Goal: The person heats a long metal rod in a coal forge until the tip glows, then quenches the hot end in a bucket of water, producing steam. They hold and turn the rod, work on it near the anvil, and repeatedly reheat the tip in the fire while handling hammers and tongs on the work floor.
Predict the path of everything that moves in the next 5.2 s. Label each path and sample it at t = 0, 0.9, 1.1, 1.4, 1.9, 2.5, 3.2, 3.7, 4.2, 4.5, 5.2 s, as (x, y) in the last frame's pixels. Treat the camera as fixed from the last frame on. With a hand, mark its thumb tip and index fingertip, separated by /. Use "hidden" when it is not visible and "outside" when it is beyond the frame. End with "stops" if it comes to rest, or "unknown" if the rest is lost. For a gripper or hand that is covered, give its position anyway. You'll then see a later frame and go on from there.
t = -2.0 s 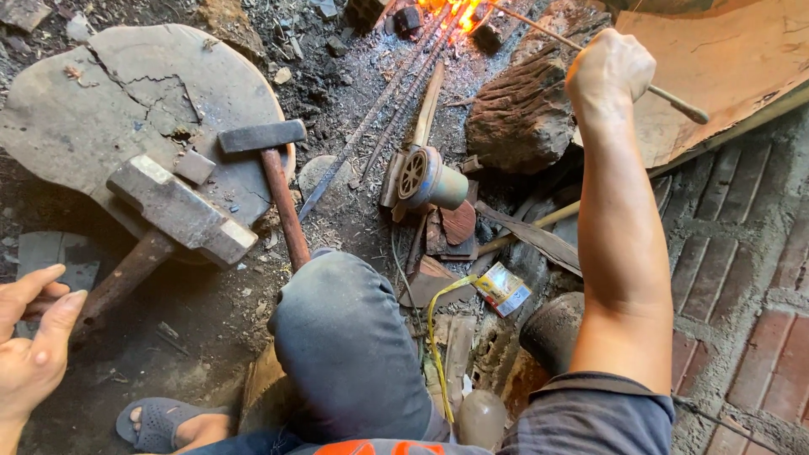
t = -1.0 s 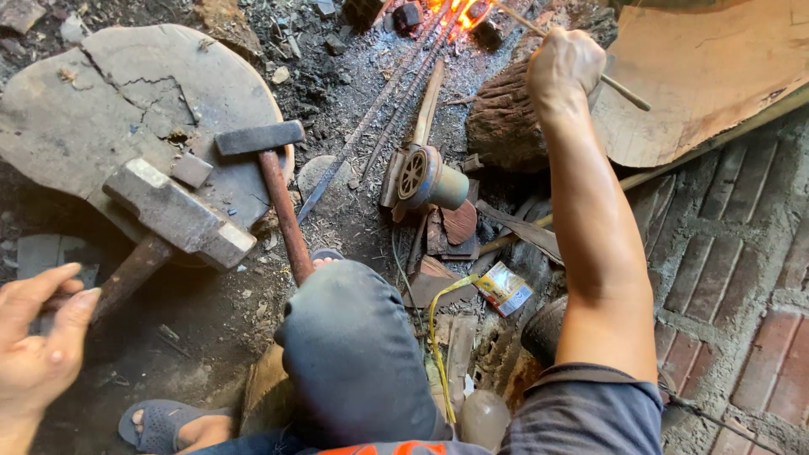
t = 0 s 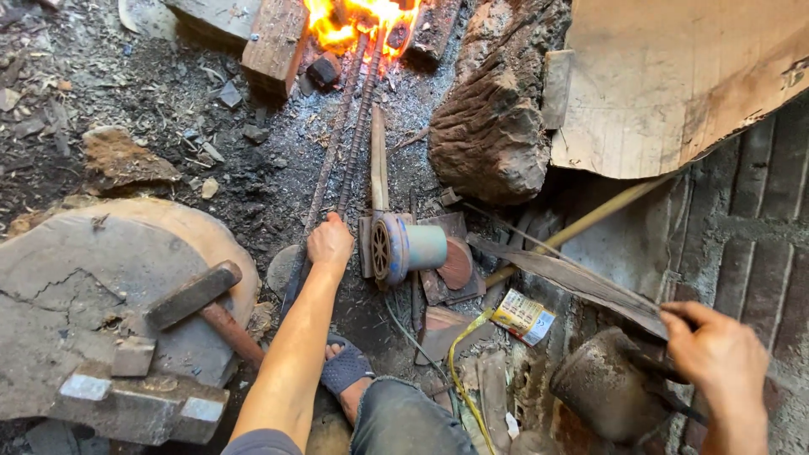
thin metal poker rod: (594, 276) (647, 271) (642, 249) (633, 200) (613, 103) (560, 88) (561, 78) (558, 91) (549, 79) (556, 89) (557, 102)
left hand: (342, 223)/(331, 224) (342, 234)/(332, 236) (343, 234)/(329, 232) (348, 236)/(334, 236) (355, 241)/(337, 229) (341, 242)/(323, 233) (343, 237)/(326, 230) (342, 240)/(329, 237) (342, 238)/(331, 236) (343, 238)/(334, 241) (339, 234)/(330, 237)
right hand: (665, 313)/(669, 304) (686, 290)/(691, 293) unknown

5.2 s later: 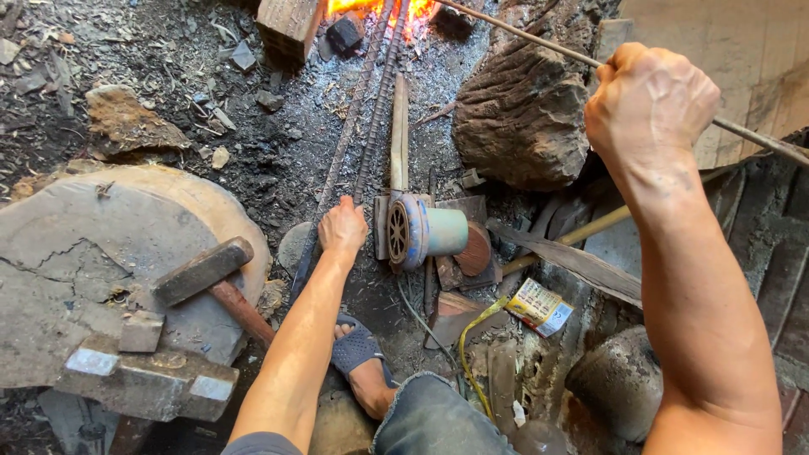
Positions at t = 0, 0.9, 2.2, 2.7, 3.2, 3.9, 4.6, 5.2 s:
thin metal poker rod: (626, 77) (758, 258) (715, 247) stops
long rebar rod with flattened end: (348, 130) (348, 130) (342, 123) (346, 117) (344, 122) (349, 127) (342, 112) (342, 112)
left hand: (359, 208)/(350, 211) (201, 403)/(166, 372) (317, 209)/(307, 202) (322, 206)/(309, 201) (323, 207)/(309, 204) (326, 213)/(313, 208) (362, 194)/(345, 193) (361, 198)/(349, 195)
right hand: (616, 61)/(619, 88) (738, 242)/(747, 230) unknown

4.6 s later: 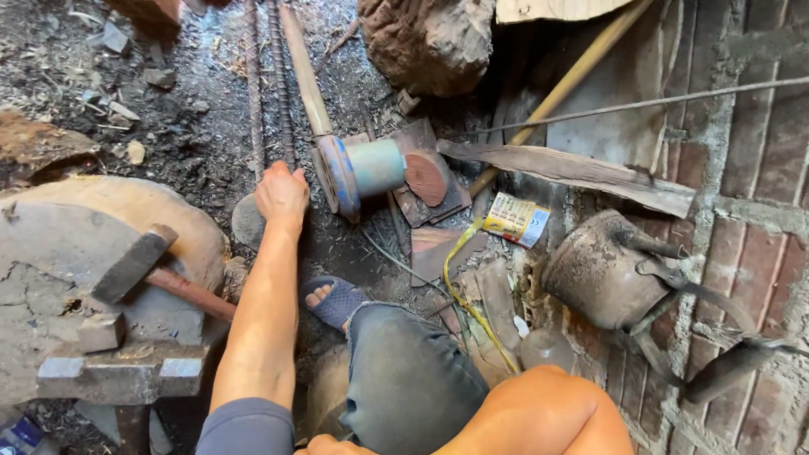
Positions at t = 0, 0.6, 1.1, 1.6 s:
ribbed steel rebar rod: (279, 70) (288, 69) (272, 43) (219, 155)
left hand: (301, 170)/(284, 174) (300, 175)/(289, 175) (292, 148)/(294, 159) (215, 332)/(225, 335)

